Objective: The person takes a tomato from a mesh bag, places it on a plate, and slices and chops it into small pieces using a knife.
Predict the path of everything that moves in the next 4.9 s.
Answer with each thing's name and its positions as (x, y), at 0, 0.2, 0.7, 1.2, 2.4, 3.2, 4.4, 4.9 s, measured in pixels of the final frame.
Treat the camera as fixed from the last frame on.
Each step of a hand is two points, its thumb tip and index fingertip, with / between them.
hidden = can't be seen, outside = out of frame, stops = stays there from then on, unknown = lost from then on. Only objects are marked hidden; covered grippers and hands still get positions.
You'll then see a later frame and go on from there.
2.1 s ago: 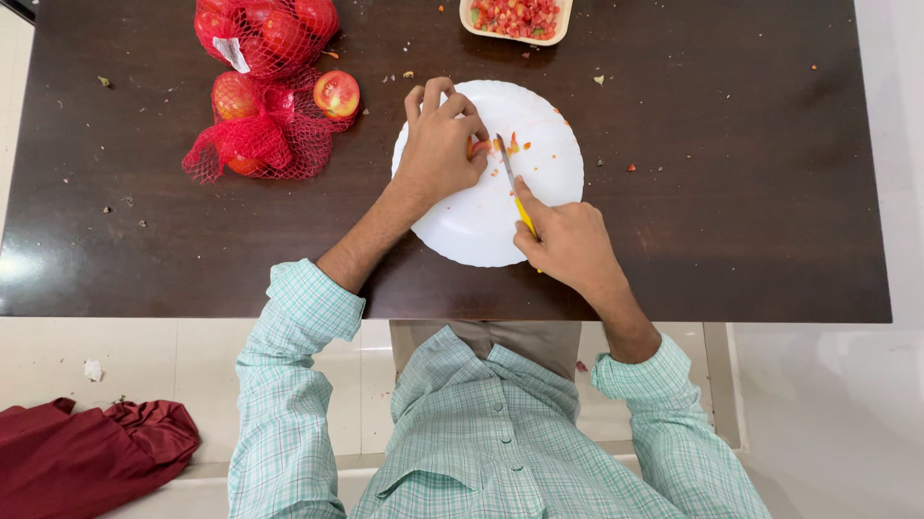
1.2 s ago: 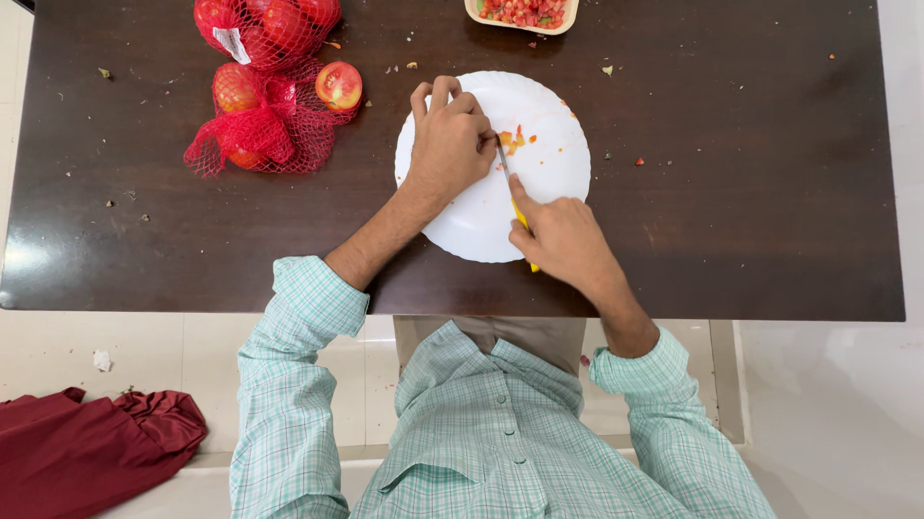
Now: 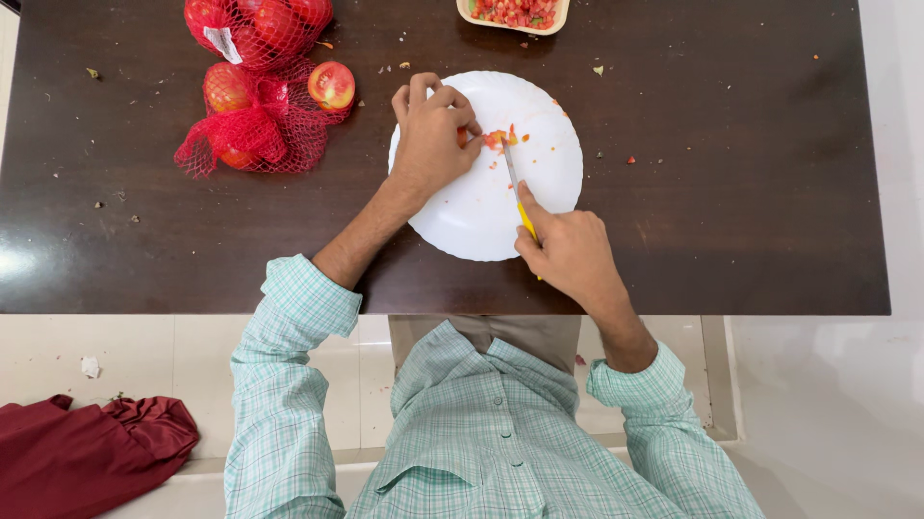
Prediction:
yellow-handled knife: (520, 202) (509, 192) (503, 201) (515, 192) (504, 207) (494, 208) (504, 207) (507, 206)
left hand: (479, 142)/(471, 138) (474, 143)/(471, 138) (472, 136)/(471, 133) (473, 128)/(477, 106) (457, 161)/(462, 114) (458, 163)/(460, 117) (462, 167)/(466, 119) (465, 167)/(466, 118)
right hand: (521, 232)/(522, 186) (511, 218)/(510, 173) (502, 229)/(503, 183) (520, 219)/(513, 178) (516, 236)/(505, 196) (502, 234)/(493, 195) (509, 234)/(504, 194) (512, 234)/(509, 192)

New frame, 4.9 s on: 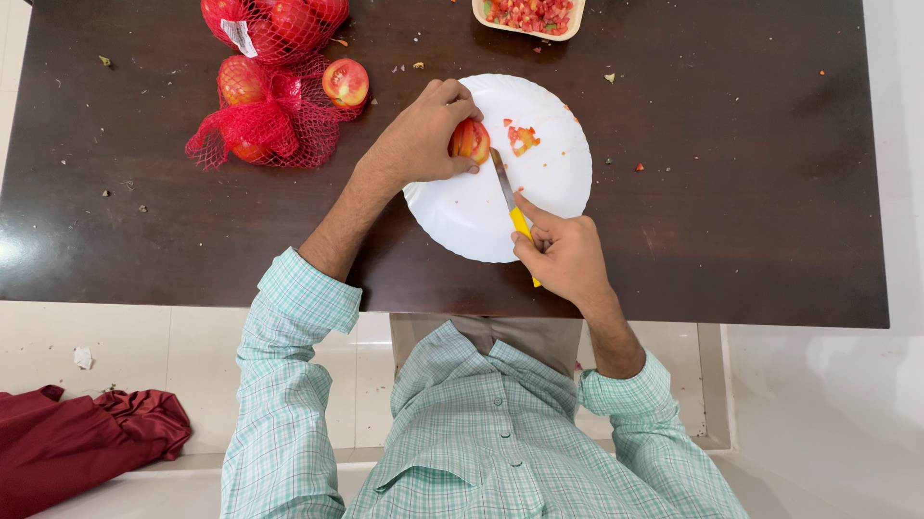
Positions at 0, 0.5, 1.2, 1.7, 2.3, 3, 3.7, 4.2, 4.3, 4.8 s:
yellow-handled knife: (514, 209) (508, 200) (505, 204) (516, 202) (526, 192) (529, 186) (532, 183) (525, 194) (524, 192) (516, 193)
sliced tomato half: (469, 140) (467, 140) (466, 142) (475, 143) (482, 146) stops
left hand: (473, 169)/(476, 120) (474, 174)/(477, 120) (471, 165)/(481, 124) (481, 165)/(469, 122) (480, 160)/(487, 140) (496, 163)/(490, 143) (498, 157)/(491, 138) (493, 156)/(496, 138) (493, 155)/(496, 138) (491, 155)/(489, 143)
right hand: (518, 237)/(516, 195) (508, 225)/(510, 183) (510, 232)/(507, 190) (518, 230)/(518, 186) (525, 219)/(530, 176) (531, 214)/(532, 171) (531, 211)/(534, 169) (529, 219)/(524, 176) (528, 219)/(524, 176) (519, 217)/(517, 175)

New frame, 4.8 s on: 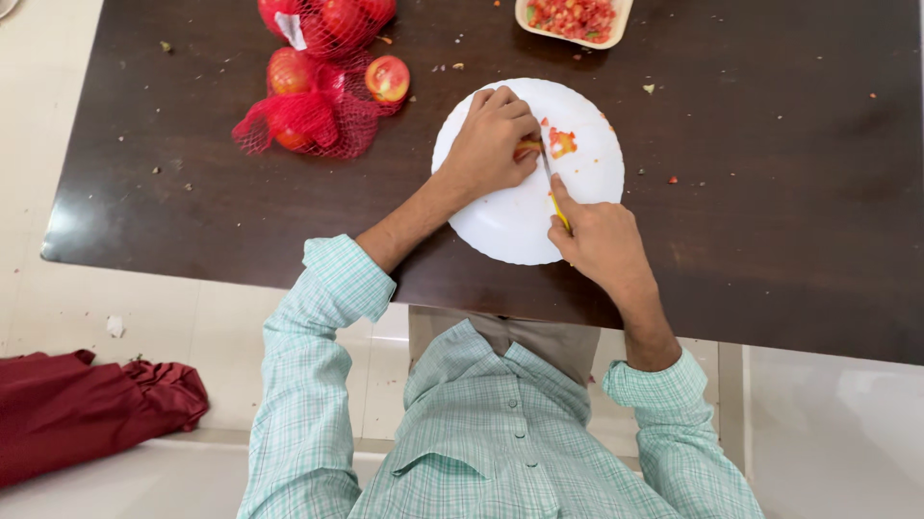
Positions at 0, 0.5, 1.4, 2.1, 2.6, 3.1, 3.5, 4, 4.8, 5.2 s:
yellow-handled knife: (553, 196) (551, 213) (548, 202) (547, 202) (554, 213) (545, 197) (543, 206) (557, 205) (543, 205) (542, 213)
sliced tomato half: (527, 147) (524, 146) (520, 150) (521, 148) (520, 145) (518, 145) (516, 142) (509, 139) (518, 148) (518, 147)
left hand: (531, 157)/(530, 144) (528, 154)/(525, 142) (523, 161)/(523, 142) (524, 158)/(525, 142) (527, 155)/(525, 140) (520, 152)/(520, 140) (521, 148)/(516, 142) (520, 140)/(521, 128) (521, 153)/(521, 143) (520, 142)/(520, 140)
right hand: (554, 220)/(555, 178) (549, 241)/(550, 198) (549, 230)/(551, 188) (545, 224)/(548, 183) (555, 239)/(556, 199) (548, 219)/(548, 180) (542, 227)/(545, 187) (555, 231)/(561, 188) (541, 228)/(544, 186) (541, 236)/(544, 192)

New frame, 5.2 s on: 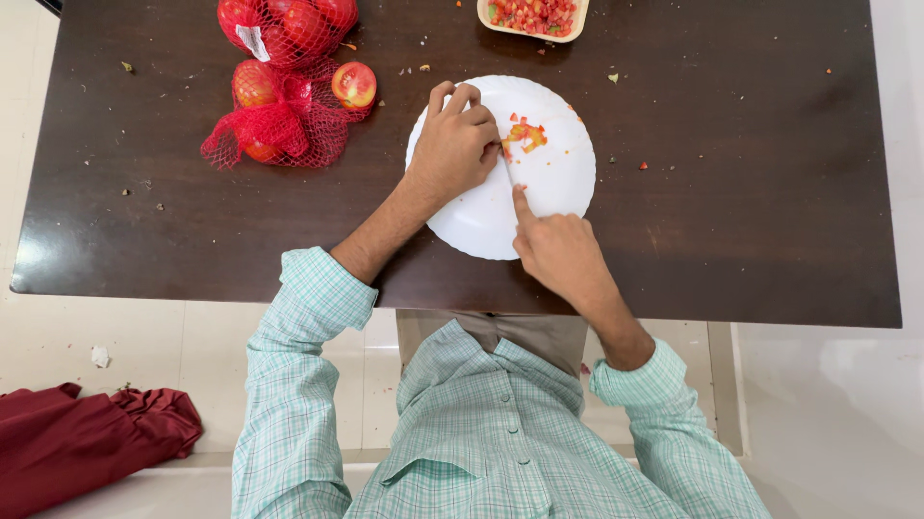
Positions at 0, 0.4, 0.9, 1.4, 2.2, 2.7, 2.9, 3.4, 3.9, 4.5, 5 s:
yellow-handled knife: (520, 212) (528, 203) (518, 198) (519, 205) (516, 196) (524, 219) (526, 210) (509, 194) (507, 187) (517, 223) (523, 205)
left hand: (493, 144)/(492, 141) (482, 157)/(486, 140) (490, 154)/(492, 145) (489, 145)/(491, 144) (486, 151)/(490, 148) (487, 149)/(489, 141) (489, 150)/(484, 144) (483, 154)/(486, 150) (483, 154)/(484, 150) (483, 151)/(484, 147) (485, 138)/(497, 123)
right hand: (521, 236)/(521, 191) (529, 229)/(530, 187) (521, 225)/(521, 184) (518, 221)/(518, 180) (519, 220)/(519, 181) (524, 242)/(523, 199) (528, 233)/(526, 191) (510, 219)/(510, 178) (508, 214)/(510, 173) (516, 251)/(516, 209) (524, 227)/(522, 186)

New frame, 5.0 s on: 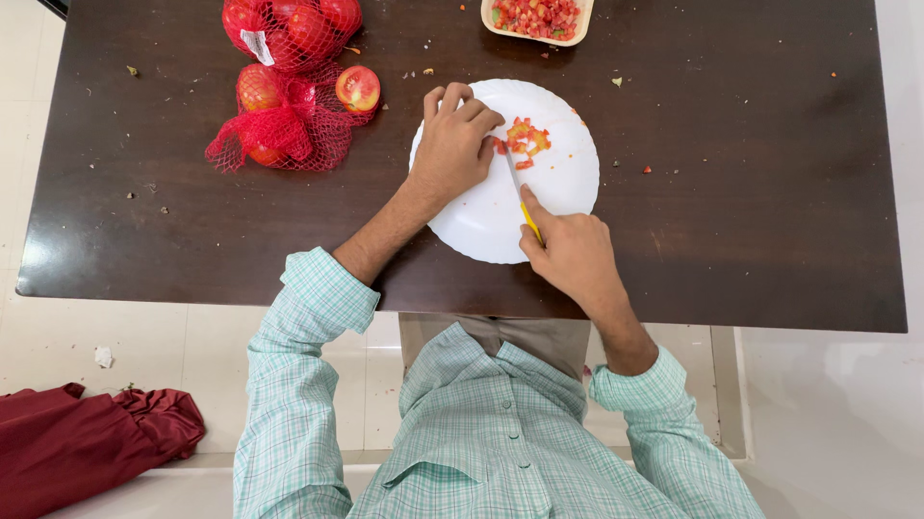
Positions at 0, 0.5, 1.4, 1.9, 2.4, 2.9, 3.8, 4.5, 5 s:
yellow-handled knife: (524, 206) (515, 203) (508, 216) (510, 213) (518, 193) (515, 192) (522, 221) (528, 209) (522, 217)
sliced tomato half: hidden (463, 134) (465, 143) (473, 143) (484, 148) (484, 147) (493, 159) stops
left hand: (487, 139)/(498, 125) (471, 123)/(489, 97) (470, 166)/(483, 128) (471, 167)/(487, 120) (488, 174)/(499, 96) (489, 164)/(500, 74) (490, 170)/(498, 152) (485, 145)/(493, 139) (491, 143)/(492, 139)
right hand: (525, 229)/(523, 188) (520, 230)/(515, 189) (512, 244)/(507, 201) (513, 240)/(512, 198) (523, 221)/(521, 180) (520, 218)/(515, 177) (526, 244)/(522, 204) (528, 236)/(529, 193) (526, 241)/(523, 200)

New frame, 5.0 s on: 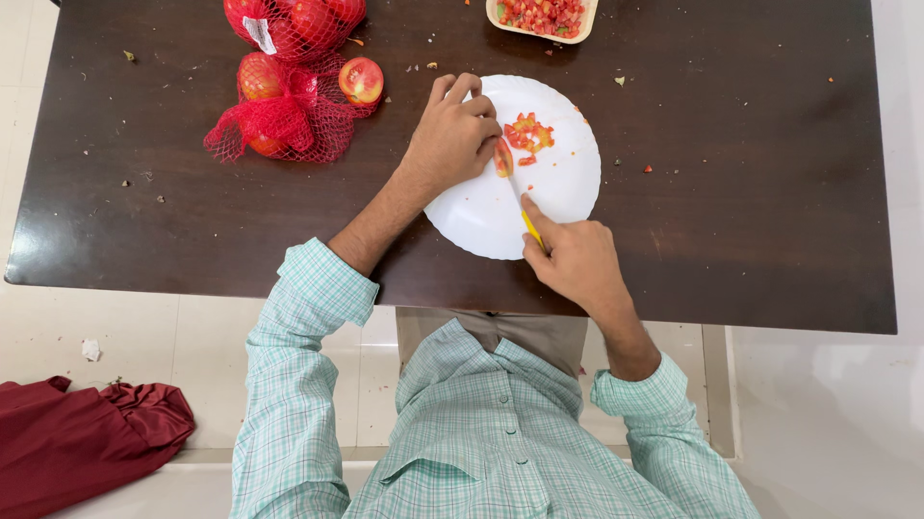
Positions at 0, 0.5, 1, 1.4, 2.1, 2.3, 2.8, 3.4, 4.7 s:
yellow-handled knife: (524, 215) (536, 236) (559, 221) (563, 236) (550, 227) (554, 215) (547, 229) (545, 224) (555, 212)
sliced tomato half: (501, 156) (505, 156) (519, 162) (448, 131) (448, 131) (448, 131) (448, 131) (448, 131) hidden
left hand: (493, 139)/(494, 136) (497, 138)/(505, 134) (500, 153)/(512, 143) (523, 175)/(521, 164) (518, 171)/(523, 167) (517, 173)/(521, 169) (510, 176)/(512, 169) (517, 166)/(514, 160) (498, 152)/(508, 149)
right hand: (528, 239)/(525, 198) (544, 261)/(533, 221) (565, 247)/(558, 207) (566, 260)/(560, 221) (554, 253)/(550, 213) (556, 237)/(553, 199) (552, 254)/(544, 217) (548, 249)/(545, 209) (558, 240)/(556, 199)

